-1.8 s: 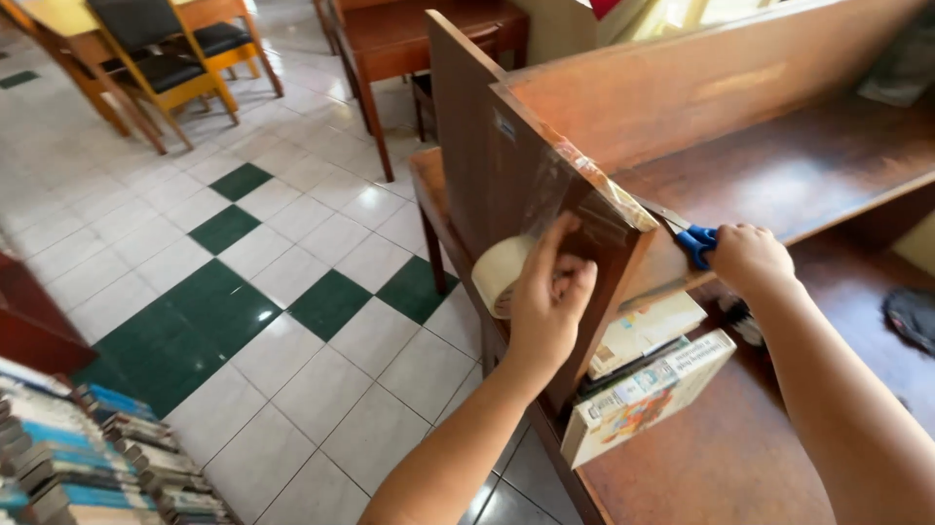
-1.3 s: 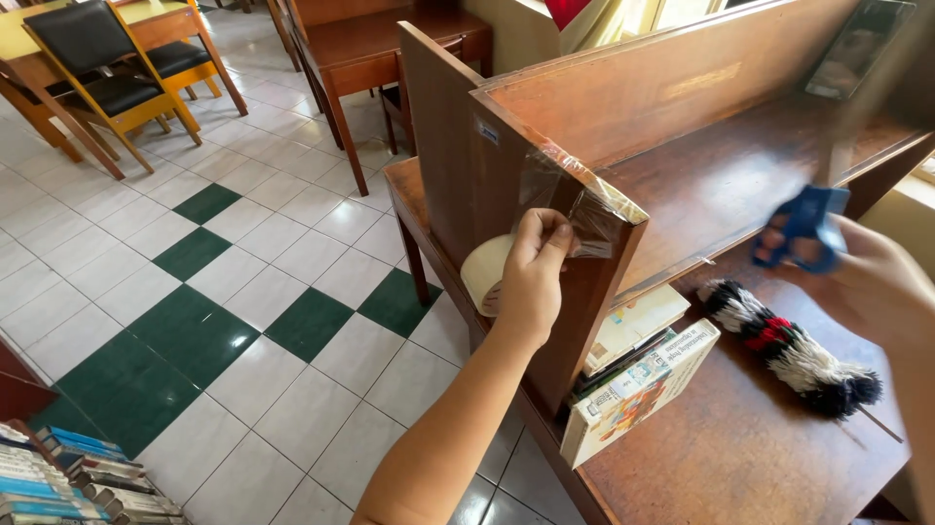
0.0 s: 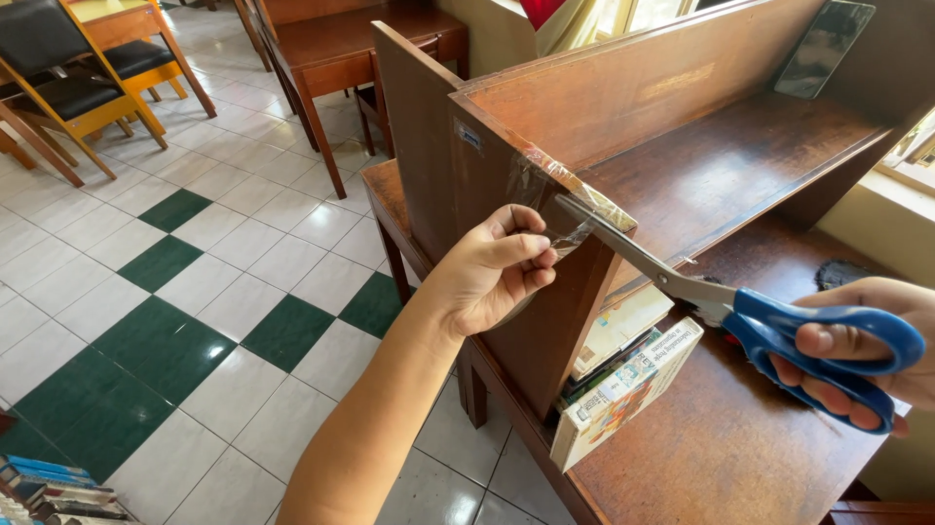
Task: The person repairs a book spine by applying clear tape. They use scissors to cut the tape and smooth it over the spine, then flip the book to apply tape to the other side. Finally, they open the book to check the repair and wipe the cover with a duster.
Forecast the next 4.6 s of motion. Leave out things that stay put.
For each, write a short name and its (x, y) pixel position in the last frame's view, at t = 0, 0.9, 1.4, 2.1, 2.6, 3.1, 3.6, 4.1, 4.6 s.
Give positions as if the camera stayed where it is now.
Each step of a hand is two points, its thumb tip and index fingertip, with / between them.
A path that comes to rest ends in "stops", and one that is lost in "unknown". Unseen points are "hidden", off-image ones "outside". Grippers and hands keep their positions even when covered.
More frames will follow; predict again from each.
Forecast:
blue-handled scissors: (716, 302) (647, 234) stops
white book, Understanding People in Organizations: (625, 394) (625, 394) (640, 382) (635, 382) (688, 456) (715, 455) (725, 450) (721, 452) (733, 444)
short piece of clear tape: (567, 239) (584, 419) (616, 443) (693, 448) (766, 495) (782, 524) (801, 512) outside (754, 519)
left hand: (545, 242)/(533, 227) (590, 441)/(596, 415) (613, 448)/(606, 406) (605, 433)/(583, 390) outside outside/(727, 517) outside outside/(748, 515) (746, 511)/outside
right hand: (780, 331)/(788, 380) (679, 280)/(677, 252) (634, 460)/(630, 424) (691, 451)/(692, 443) (764, 490)/(764, 487) (799, 523)/(796, 519) (800, 514)/(804, 513) (800, 512)/(798, 519) outside/(737, 497)

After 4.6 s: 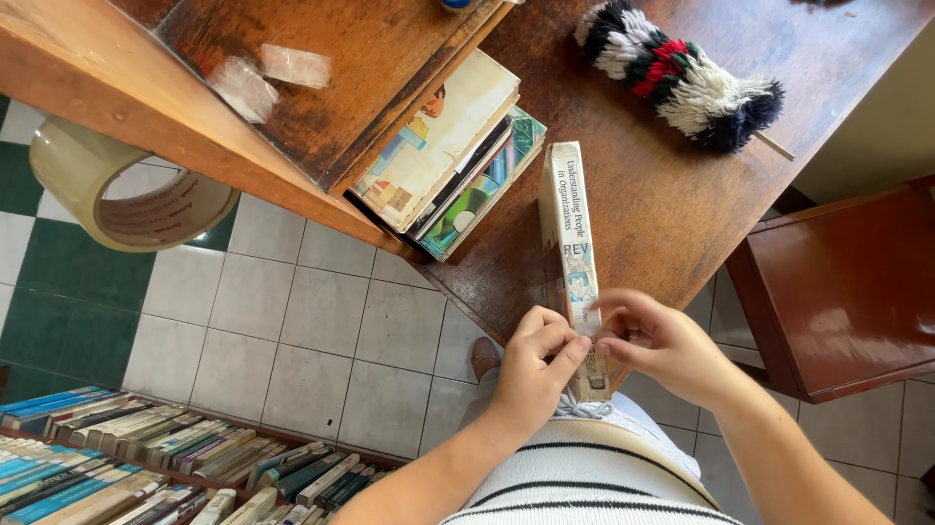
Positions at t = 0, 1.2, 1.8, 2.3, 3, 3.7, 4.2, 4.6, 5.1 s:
left hand: (584, 339)/(582, 353) (568, 324)/(564, 354) (576, 339)/(570, 344) (573, 353)/(560, 357) (577, 364)/(572, 352) (575, 345)/(564, 323) (564, 330)/(555, 330) (578, 342)/(566, 337) (570, 336)/(567, 341)
right hand: (599, 346)/(591, 312) (607, 319)/(610, 306) (611, 322)/(613, 300) (631, 322)/(621, 306) (612, 351)/(618, 369) (614, 341)/(629, 356) (606, 337)/(618, 356) (611, 356)/(620, 376) (622, 341)/(624, 364)

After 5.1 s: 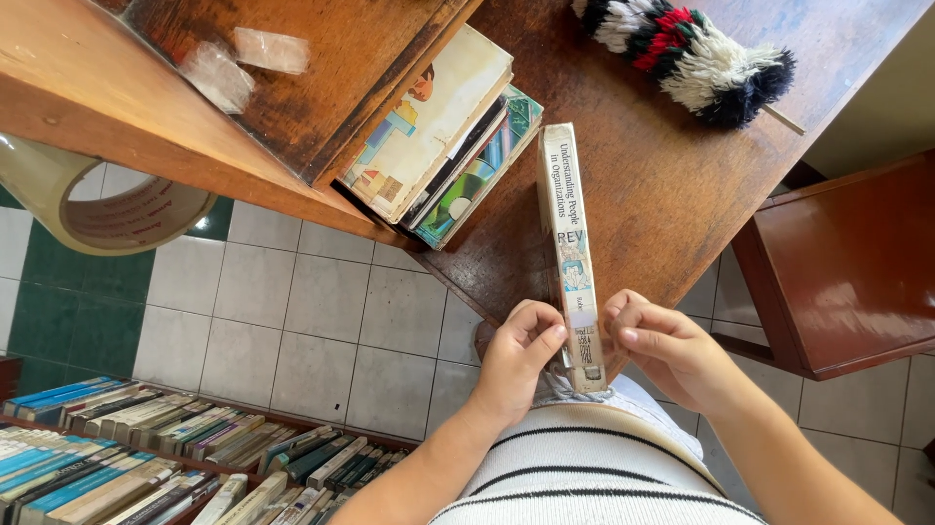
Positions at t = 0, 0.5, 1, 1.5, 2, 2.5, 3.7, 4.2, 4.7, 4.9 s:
white book, Understanding People in Organizations: (571, 257) (571, 257) (571, 257) (571, 257) (571, 257) (575, 255) (582, 253) (646, 247) (629, 261) (627, 260)
short piece of clear tape: (586, 344) (584, 337) (584, 336) (584, 336) (584, 336) (588, 337) (604, 334) hidden hidden hidden
left hand: (569, 326)/(566, 330) (557, 316)/(562, 324) (554, 314)/(559, 324) (554, 318)/(555, 325) (556, 318)/(555, 323) (563, 317)/(559, 322) (588, 352)/(586, 315) (638, 377)/(682, 346) (612, 353)/(641, 347) (611, 355)/(640, 348)
right hand: (622, 330)/(625, 353) (607, 318)/(618, 339) (602, 320)/(615, 339) (602, 320)/(616, 339) (602, 321)/(614, 337) (600, 322)/(604, 335) (619, 334)/(614, 295) (724, 299)/(725, 282) (671, 322)/(680, 300) (671, 311)/(681, 299)

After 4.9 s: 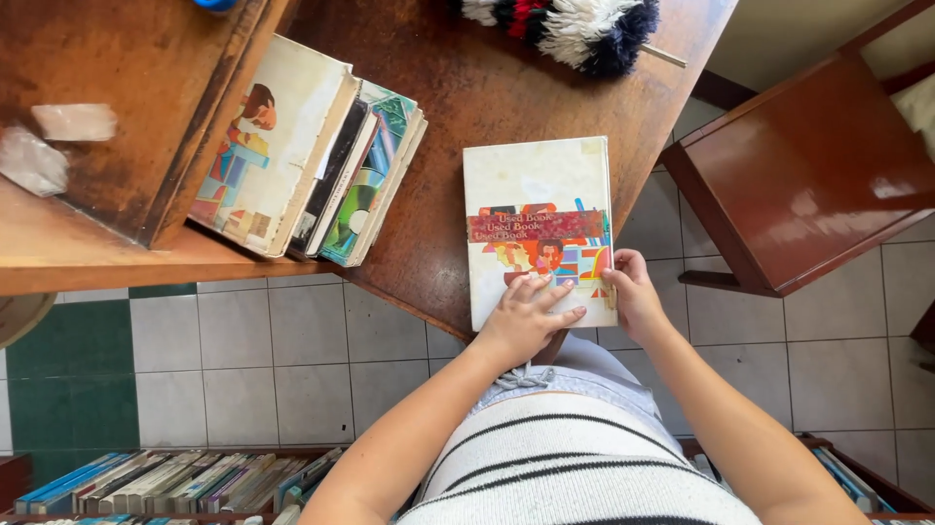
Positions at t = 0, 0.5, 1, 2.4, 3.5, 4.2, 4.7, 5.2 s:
white book, Understanding People in Organizations: (539, 232) (539, 229) (535, 224) (440, 228) (415, 226) stops
left hand: (556, 325)/(579, 313) (553, 325)/(581, 310) (558, 343)/(575, 296) (467, 360)/(440, 340) (416, 358)/(399, 345) (408, 357)/(394, 347) (410, 350)/(382, 341) (408, 359)/(372, 338)
right hand: (599, 270)/(609, 256) (605, 282)/(608, 262) (598, 316)/(595, 296) (461, 354)/(471, 307) (420, 314)/(442, 313) (412, 339)/(426, 321) (456, 313)/(460, 289) (471, 333)/(468, 325)

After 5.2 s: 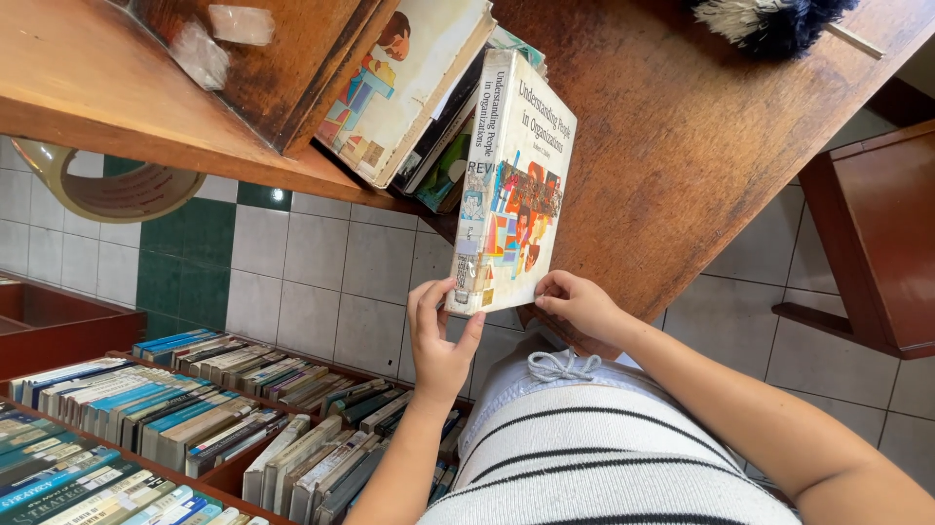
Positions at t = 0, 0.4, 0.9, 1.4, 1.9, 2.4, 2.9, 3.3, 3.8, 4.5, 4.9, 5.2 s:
blue-handled scissors: hidden hidden hidden hidden hidden outside outside outside outside outside (404, 250) (303, 252)
roll of clear tape: (111, 178) (111, 178) (111, 178) (111, 178) (111, 178) (111, 178) (111, 178) (111, 178) (111, 178) (212, 223) (179, 249) (183, 246)
white book, Understanding People in Organizations: (511, 182) (510, 183) (505, 180) (510, 182) (513, 181) (497, 154) (473, 145) (463, 158) stops
long strip of clear tape: hidden hidden hidden hidden hidden hidden hidden hidden outside (47, 70) outside outside
left hand: (477, 312)/(448, 283) (457, 315)/(450, 281) (440, 304)/(432, 301) (407, 282)/(398, 254) (435, 255)/(406, 233) (419, 220)/(384, 198) (428, 236)/(394, 219) (388, 257)/(389, 256) (85, 224)/(71, 186) (199, 205)/(233, 188) (197, 232)/(212, 183) (207, 220)/(209, 186)
right hand: (540, 303)/(538, 295) (534, 319)/(528, 317) (523, 309)/(520, 304) (530, 286)/(538, 308) (527, 287)/(526, 294) (506, 218)/(506, 218) (489, 200)/(515, 175) (539, 183)/(542, 207) outside outside (444, 292)/(462, 258) (351, 286)/(379, 284)

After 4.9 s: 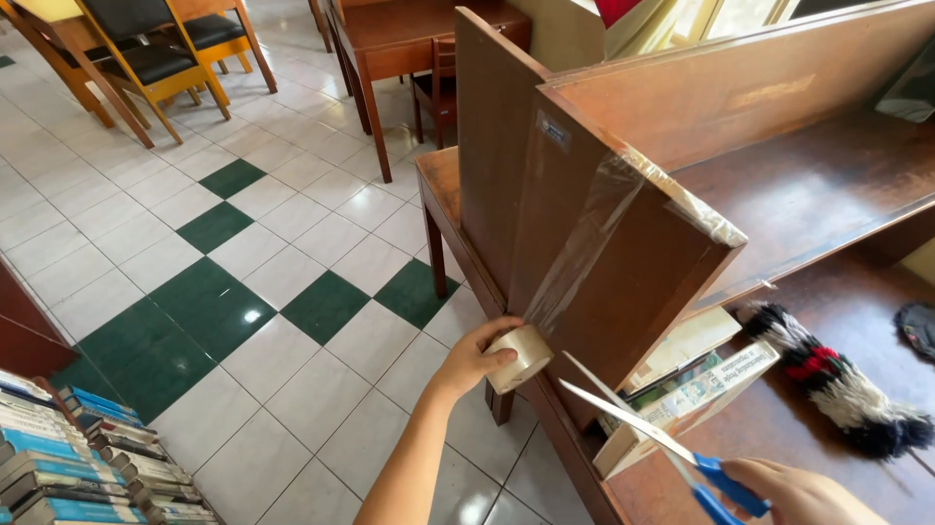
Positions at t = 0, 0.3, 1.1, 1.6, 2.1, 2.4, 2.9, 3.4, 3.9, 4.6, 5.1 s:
blue-handled scissors: (675, 452) (616, 412) (606, 398) (522, 382) (456, 446) (456, 386) (762, 86) (705, 148) (764, 228) (848, 313) (892, 343)
roll of clear tape: (517, 357) (514, 357) (504, 395) (495, 426) (451, 507) (453, 457) (623, 319) (616, 332) (604, 360) (583, 408) (583, 408)
left hand: (518, 352)/(523, 325) (522, 347)/(523, 326) (511, 368)/(513, 365) (503, 411)/(501, 395) (452, 477)/(441, 440) (426, 505)/(433, 426) (631, 260)/(585, 261) (651, 292)/(600, 283) (569, 354)/(567, 368) (557, 356)/(553, 328) (529, 301)/(528, 298)
right hand: (714, 506)/(715, 485) (642, 459)/(676, 469) (649, 438)/(651, 446) (523, 433)/(541, 415) (476, 477)/(482, 467) (490, 431)/(497, 419) (742, 182)/(736, 165) (708, 218)/(701, 209) (742, 287)/(742, 288) (824, 374)/(793, 372) (889, 452)/(827, 408)

